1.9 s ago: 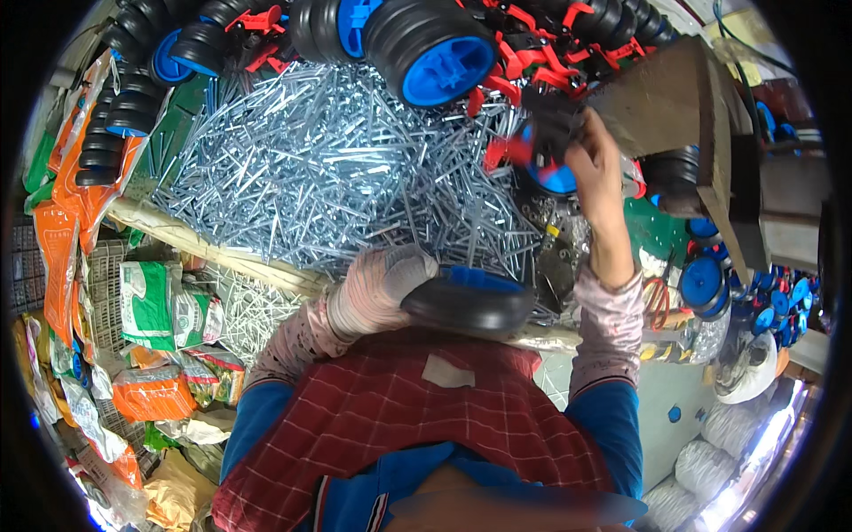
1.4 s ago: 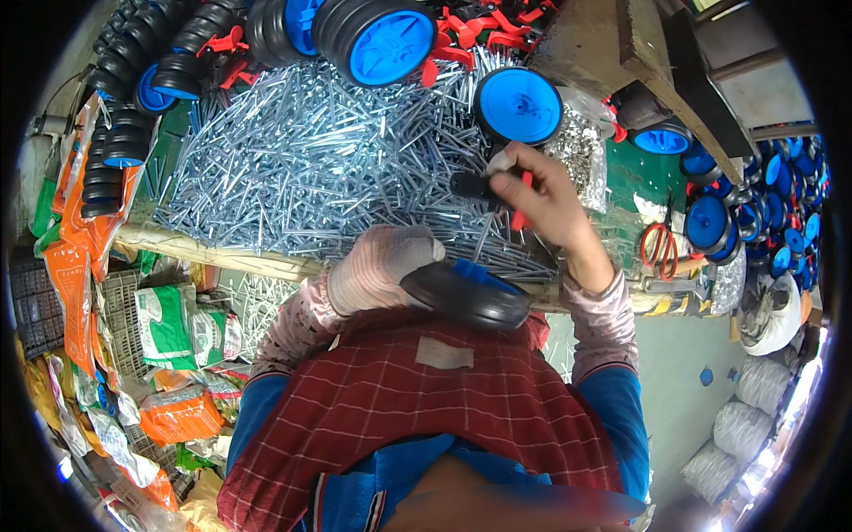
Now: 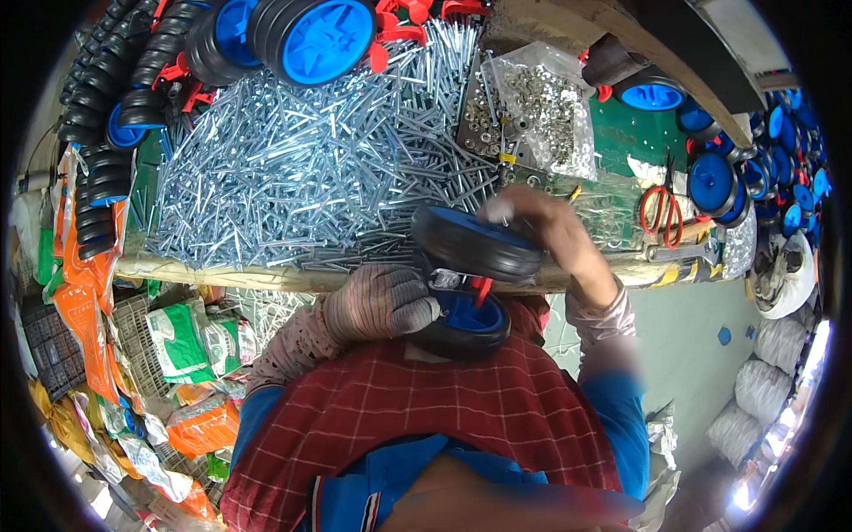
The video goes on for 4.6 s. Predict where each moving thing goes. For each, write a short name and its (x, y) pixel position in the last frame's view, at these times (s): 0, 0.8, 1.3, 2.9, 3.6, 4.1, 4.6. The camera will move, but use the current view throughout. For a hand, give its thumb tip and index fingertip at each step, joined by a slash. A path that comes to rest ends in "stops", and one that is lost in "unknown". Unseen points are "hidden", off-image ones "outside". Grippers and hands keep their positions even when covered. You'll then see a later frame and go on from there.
black wheel with blue hub: (459, 323) (464, 306) (513, 195) hidden hidden hidden hidden
black wheel with blue hub: (477, 242) (483, 223) (523, 120) hidden hidden hidden hidden
red and black brake bracket: (463, 283) (471, 266) hidden hidden hidden hidden hidden
black wheel with blue hub: (325, 40) (325, 40) (325, 40) (327, 104) (365, 151) (397, 184) (424, 248)
steel axle bolt: hidden hidden hidden (465, 152) (406, 138) (419, 161) (430, 184)
red and black brake bracket: hidden hidden hidden hidden hidden (422, 17) (454, 137)
left hand: (423, 311)/(435, 306) (427, 298)/(439, 288) (508, 200)/(493, 138) (291, 104)/(286, 63) (327, 156)/(334, 124) (390, 217)/(344, 151) (364, 223)/(390, 212)
right hand: (511, 239)/(494, 199) (541, 130)/(544, 132) (544, 165)/(552, 141) (463, 146)/(477, 140) (391, 151)/(390, 130) (426, 36)/(428, 23) (497, 141)/(474, 125)

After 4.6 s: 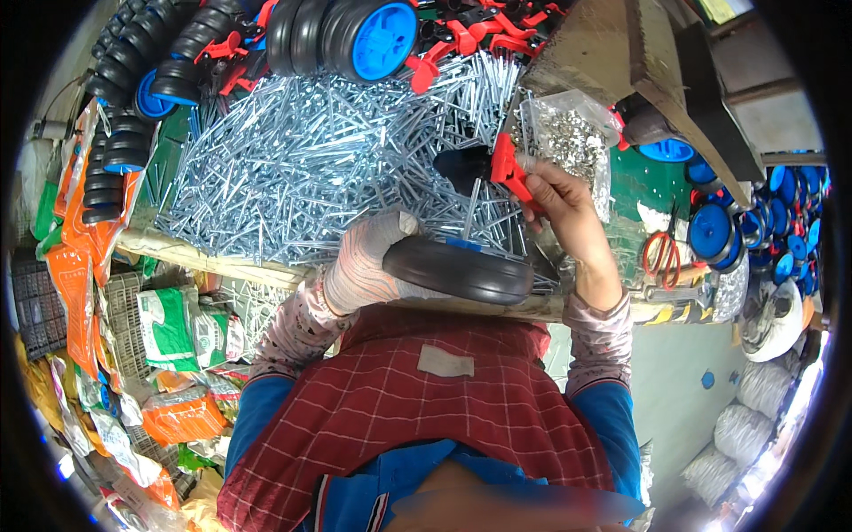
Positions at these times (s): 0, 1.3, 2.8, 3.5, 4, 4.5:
black wheel with blue hub: (458, 269) (508, 338) (494, 317) (573, 155) (572, 212) hidden
steel axle bolt: (471, 210) (541, 278) hidden hidden hidden hidden
red and black brake bracket: (490, 169) (533, 296) (511, 273) (563, 224) hidden hidden
black wheel with blue hub: (383, 39) (564, 242) (528, 241) (551, 203) hidden hidden
left hand: (408, 239)/(428, 231) (486, 346)/(485, 310) (465, 313)/(484, 294) (585, 130)/(560, 118) (521, 202)/(531, 166) (353, 80)/(370, 61)
right hand: (530, 177)/(509, 160) (588, 234)/(596, 224) (562, 168)/(560, 175) (569, 165)/(570, 152) (642, 188)/(634, 170) (589, 145)/(587, 134)

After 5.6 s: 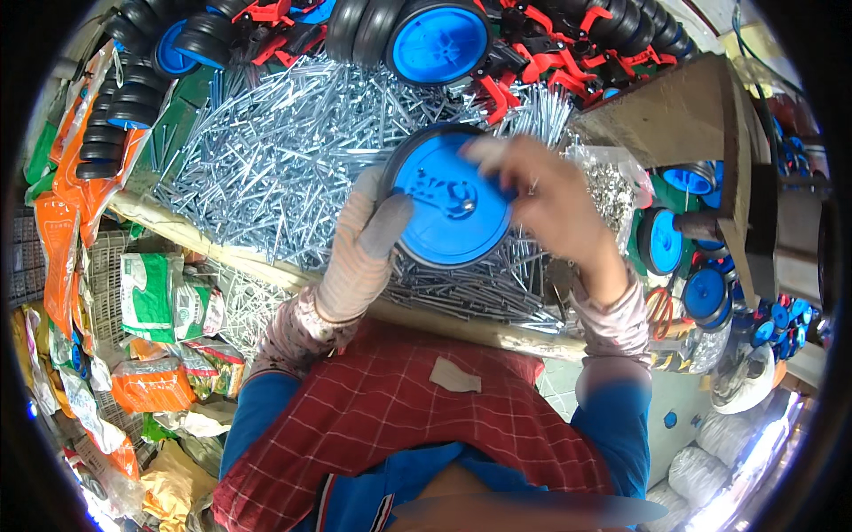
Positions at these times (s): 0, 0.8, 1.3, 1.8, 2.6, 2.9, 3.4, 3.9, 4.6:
black wheel with blue hub: (449, 197) (470, 301) (489, 329) (500, 313) (519, 370) (525, 369) (513, 362) (511, 350) (541, 284)
steel axle bolt: (439, 203) (483, 241) (523, 273) (526, 256) (560, 314) (565, 320) hidden hidden hidden
red and black brake bracket: hidden (498, 76) (537, 228) (522, 273) (554, 335) (561, 345) (541, 333) (539, 320) hidden
black wheel with blue hub: (660, 241) (660, 241) (660, 241) (660, 241) (628, 284) (592, 296) (558, 301) (552, 286) (587, 232)
left hand: (403, 197)/(416, 165) (445, 292)/(440, 284) (453, 269)/(452, 296) (479, 268)/(472, 284) (494, 361)/(511, 343) (537, 352)/(537, 350) (486, 345)/(508, 342) (482, 338)/(508, 333) (554, 308)/(559, 239)
right hand: (489, 190)/(479, 162) (497, 87)/(512, 87) (575, 230)/(560, 222) (558, 285)/(547, 268) (642, 297)/(648, 275) (617, 318)/(611, 278) (598, 242)/(605, 239) (594, 238)/(604, 234) (582, 252)/(587, 235)

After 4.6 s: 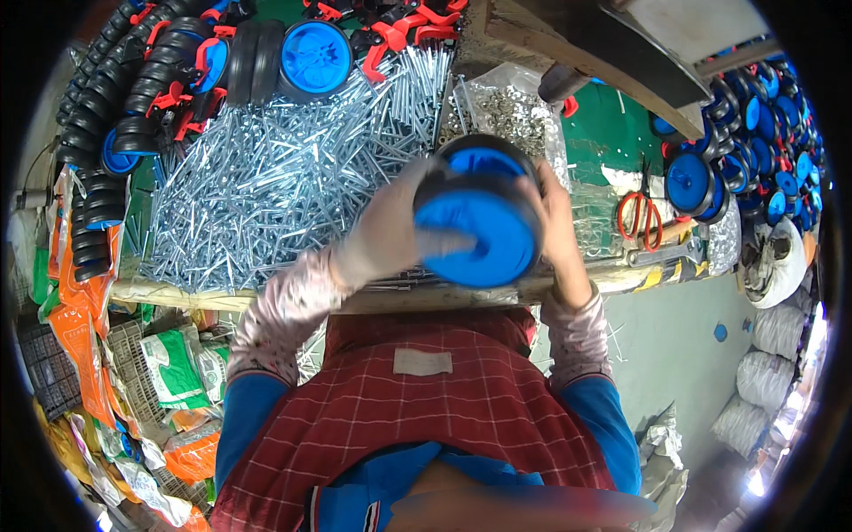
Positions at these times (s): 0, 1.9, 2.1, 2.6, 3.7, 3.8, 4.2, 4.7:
black wheel with blue hub: (315, 59) (298, 98) (316, 130) (364, 185) (406, 235) (418, 254) (417, 265) (411, 257)
steel axle bolt: hidden (433, 75) (438, 95) (329, 165) hidden hidden (389, 205) (365, 179)
red and black brake bracket: hidden hidden hidden hidden (448, 127) (435, 138) (392, 145) (356, 218)
black wheel with blue hub: hidden (319, 62) (319, 62) (319, 62) (319, 62) (319, 62) (319, 62) (342, 56)
left hand: (471, 249)/(454, 179) (253, 118)/(238, 69) (274, 149)/(258, 116) (288, 184)/(309, 151) (380, 267)/(346, 226) (392, 294)/(361, 248) (370, 282)/(354, 241) (339, 266)/(336, 252)
right hand: (512, 185)/(517, 168) (430, 73)/(431, 73) (441, 84)/(440, 65) (341, 141)/(311, 114) (452, 137)/(448, 108) (442, 141)/(436, 116) (400, 154)/(389, 129) (363, 46)/(385, 39)

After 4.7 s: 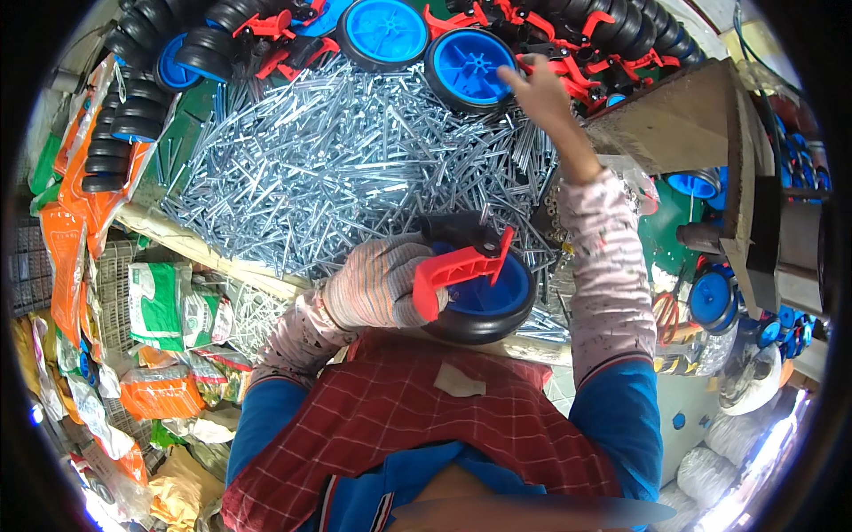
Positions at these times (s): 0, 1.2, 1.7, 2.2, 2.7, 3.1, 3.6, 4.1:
black wheel with blue hub: (477, 293) (517, 353) (513, 349) (606, 203) (590, 199) hidden hidden hidden
red and black brake bracket: (463, 255) (520, 320) (521, 313) (659, 201) hidden hidden hidden hidden
black wheel with blue hub: (471, 68) (548, 289) (549, 283) (582, 252) (568, 242) hidden hidden hidden
stack of black and blue wheels: (695, 181) (695, 181) (695, 181) (695, 181) (695, 181) (695, 181) (753, 189) (677, 284)
left hand: (425, 294)/(439, 286) (492, 333)/(516, 332) (490, 333)/(516, 321) (619, 206)/(604, 179) (597, 206)/(603, 178) (503, 282)/(530, 253) (532, 302)/(551, 283) (595, 362)/(644, 342)
right hand: (495, 67)/(511, 66) (593, 218)/(602, 213) (596, 218)/(590, 221) (599, 221)/(589, 212) (598, 223)/(590, 202) (794, 321)/(792, 299) (711, 173)/(702, 175) (726, 201)/(714, 200)

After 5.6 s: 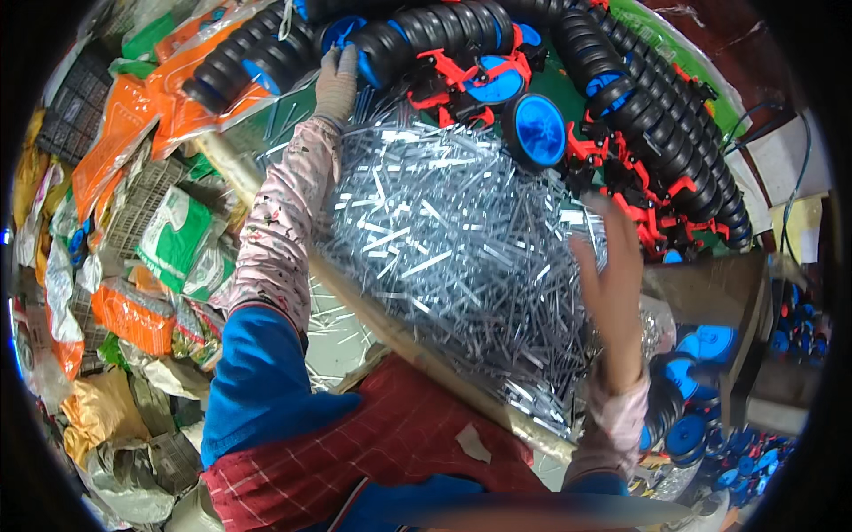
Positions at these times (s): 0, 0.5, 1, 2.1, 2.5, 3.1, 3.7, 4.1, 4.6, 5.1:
stack of black and blue wheels: (433, 33) (413, 51) (497, 90) (595, 148) (586, 184) (567, 193) stops
white plastic string: hidden hidden hidden (577, 228) (571, 355) hidden hidden hidden hidden hidden
black wheel with blue hub: hidden hidden hidden hidden (560, 233) (470, 306) (497, 347) (529, 355) (517, 372) (510, 422)
steel axle bolt: hidden hidden hidden hidden hidden hidden (568, 343) (543, 366) (543, 375) (542, 382)
left hand: (352, 62)/(342, 46) (335, 57)/(348, 53) (411, 98)/(411, 53) (569, 231)/(629, 215) (558, 249)/(611, 233) (441, 282)/(464, 251) (470, 345)/(477, 299) (504, 369)/(512, 320) (502, 391)/(498, 348) (503, 398)/(480, 398)
right hand: (575, 236)/(591, 205) (491, 28)/(484, 27) (614, 161)/(605, 152) (601, 221)/(599, 225) (565, 464)/(565, 464) (568, 353)/(571, 346) (556, 349)/(563, 339) (532, 388)/(538, 373) (564, 290)/(578, 265) (584, 323)/(613, 302)

